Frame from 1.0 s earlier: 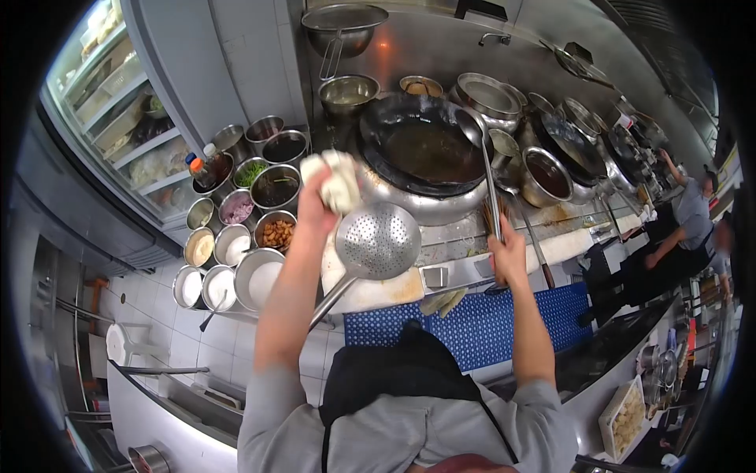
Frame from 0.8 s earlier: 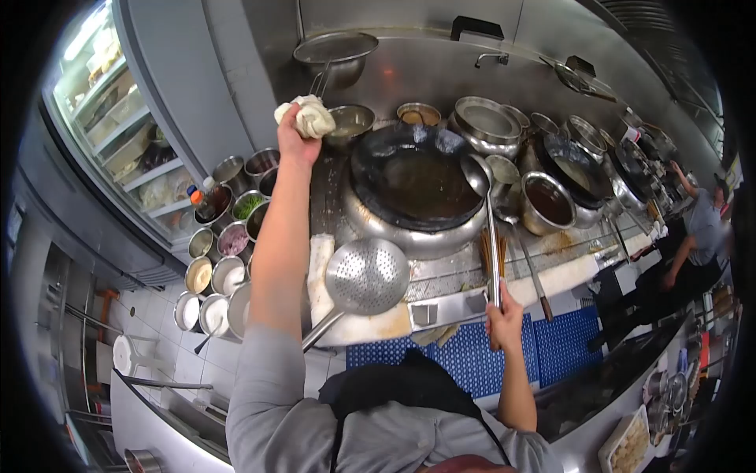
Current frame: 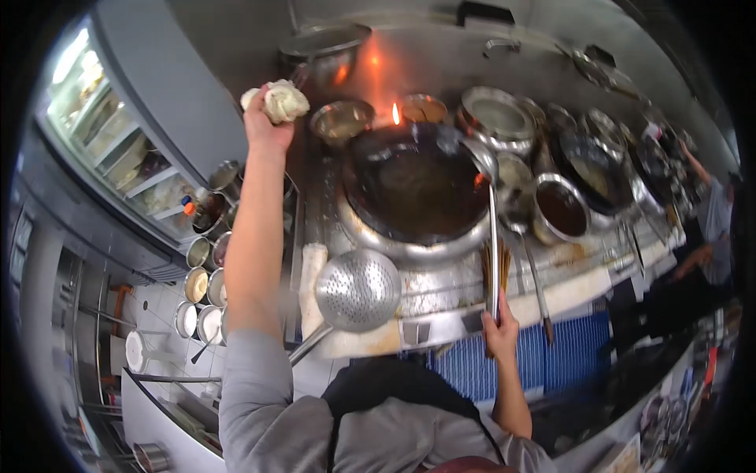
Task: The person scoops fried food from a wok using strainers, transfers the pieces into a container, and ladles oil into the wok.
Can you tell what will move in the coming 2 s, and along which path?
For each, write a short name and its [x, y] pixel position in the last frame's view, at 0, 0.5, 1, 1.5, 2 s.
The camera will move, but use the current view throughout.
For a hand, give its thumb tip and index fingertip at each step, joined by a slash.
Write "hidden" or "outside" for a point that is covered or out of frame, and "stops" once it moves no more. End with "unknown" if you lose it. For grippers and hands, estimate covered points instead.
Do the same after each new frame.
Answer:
bunched white cloth: [280, 102] [289, 156] [269, 269] [273, 285] [269, 297]
steel ladle with wooden handle: [493, 225] [461, 206] [405, 223] [391, 172] [372, 30]
left hand: [262, 87]/[271, 81] [272, 142]/[286, 134] [256, 253]/[281, 252] [261, 268]/[283, 270] [258, 282]/[279, 283]
right hand: [486, 314]/[501, 289] [463, 253]/[463, 246] [438, 243]/[424, 246] [431, 172]/[417, 178] outside

